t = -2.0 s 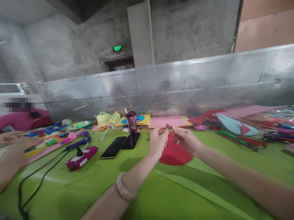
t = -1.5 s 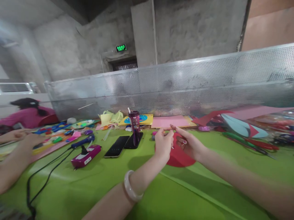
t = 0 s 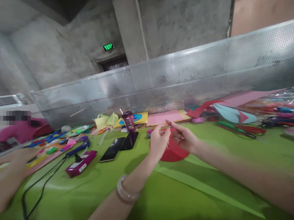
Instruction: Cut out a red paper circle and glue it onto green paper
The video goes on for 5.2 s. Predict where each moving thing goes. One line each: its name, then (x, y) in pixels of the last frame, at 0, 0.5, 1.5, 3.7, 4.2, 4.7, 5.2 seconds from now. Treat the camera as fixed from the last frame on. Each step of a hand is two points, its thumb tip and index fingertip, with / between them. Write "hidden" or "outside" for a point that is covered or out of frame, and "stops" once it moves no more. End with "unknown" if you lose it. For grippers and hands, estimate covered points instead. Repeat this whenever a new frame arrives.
red paper circle: (174, 150) (174, 150) (174, 150) (174, 150) (174, 150) (172, 147) (179, 142)
red-handled scissors: (251, 130) (251, 130) (251, 130) (243, 127) (212, 123) (183, 129) (193, 119)
left hand: (170, 127)/(170, 126) (167, 125)/(169, 126) (168, 128)/(168, 131) (163, 140)/(157, 133) (166, 141)/(158, 133) (166, 141)/(159, 135) (163, 132)/(164, 132)
right hand: (172, 124)/(168, 121) (171, 125)/(166, 123) (171, 124)/(167, 124) (233, 122)/(239, 125) (204, 126)/(209, 126) (180, 128)/(178, 127) (186, 122)/(188, 121)

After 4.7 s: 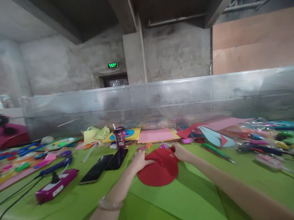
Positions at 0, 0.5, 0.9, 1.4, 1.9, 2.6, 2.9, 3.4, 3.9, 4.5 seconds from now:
red paper circle: (158, 167) (163, 162) (152, 140) (152, 140) (152, 140) (152, 140) (150, 142) stops
red-handled scissors: (170, 149) (175, 141) (179, 138) (175, 144) (175, 144) (175, 145) (174, 148) stops
left hand: (154, 161)/(148, 153) (152, 151)/(153, 151) (139, 139)/(140, 137) (139, 139)/(140, 137) (140, 139)/(140, 137) (140, 138)/(140, 137) (138, 138)/(139, 138) stops
right hand: (168, 147)/(167, 146) (172, 142)/(174, 141) (173, 140)/(177, 142) (172, 146)/(174, 147) (172, 146)/(174, 148) (171, 146)/(174, 149) (169, 147)/(172, 150) (168, 147)/(166, 146) stops

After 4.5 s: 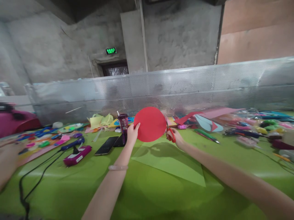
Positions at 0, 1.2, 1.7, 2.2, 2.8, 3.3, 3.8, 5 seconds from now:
red paper circle: (150, 125) (150, 125) (151, 125) (151, 126) (151, 126) (152, 128) (156, 138) (150, 126)
red-handled scissors: (170, 131) (170, 131) (170, 131) (170, 132) (169, 132) (174, 127) (173, 125) (173, 128)
left hand: (139, 123)/(139, 123) (140, 123)/(140, 122) (140, 123)/(140, 123) (140, 124)/(140, 122) (140, 124)/(140, 123) (142, 125)/(143, 124) (149, 130)/(150, 129) (136, 123)/(136, 123)

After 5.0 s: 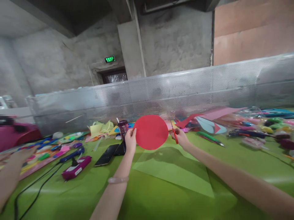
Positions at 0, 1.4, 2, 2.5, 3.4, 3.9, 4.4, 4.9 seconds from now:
red paper circle: (151, 132) (154, 140) stops
red-handled scissors: (174, 133) (153, 163) (176, 132) (174, 135) stops
left hand: (135, 129)/(136, 130) (143, 132)/(143, 131) (139, 131)/(140, 131) stops
right hand: (171, 133)/(172, 134) (160, 144)/(159, 140) (172, 132)/(175, 133) (172, 138)/(174, 137) (174, 140)/(174, 139) (174, 140)/(173, 139) (174, 141)/(172, 140) (174, 139)/(175, 139)

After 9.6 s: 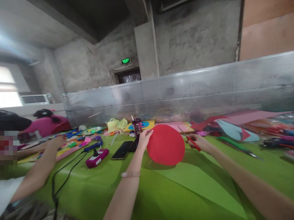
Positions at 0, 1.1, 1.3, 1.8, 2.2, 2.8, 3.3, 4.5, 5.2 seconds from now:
red paper circle: (166, 145) (166, 144) (166, 144) (166, 145) (166, 145) (166, 145) (166, 145) (167, 134) (169, 136)
right hand: (186, 141)/(190, 142) (188, 145)/(189, 144) (188, 145)/(188, 144) (188, 145)/(188, 144) (188, 145)/(188, 144) (188, 145)/(188, 145) (185, 142)/(189, 143) (187, 134)/(185, 136) (186, 135)/(184, 136)

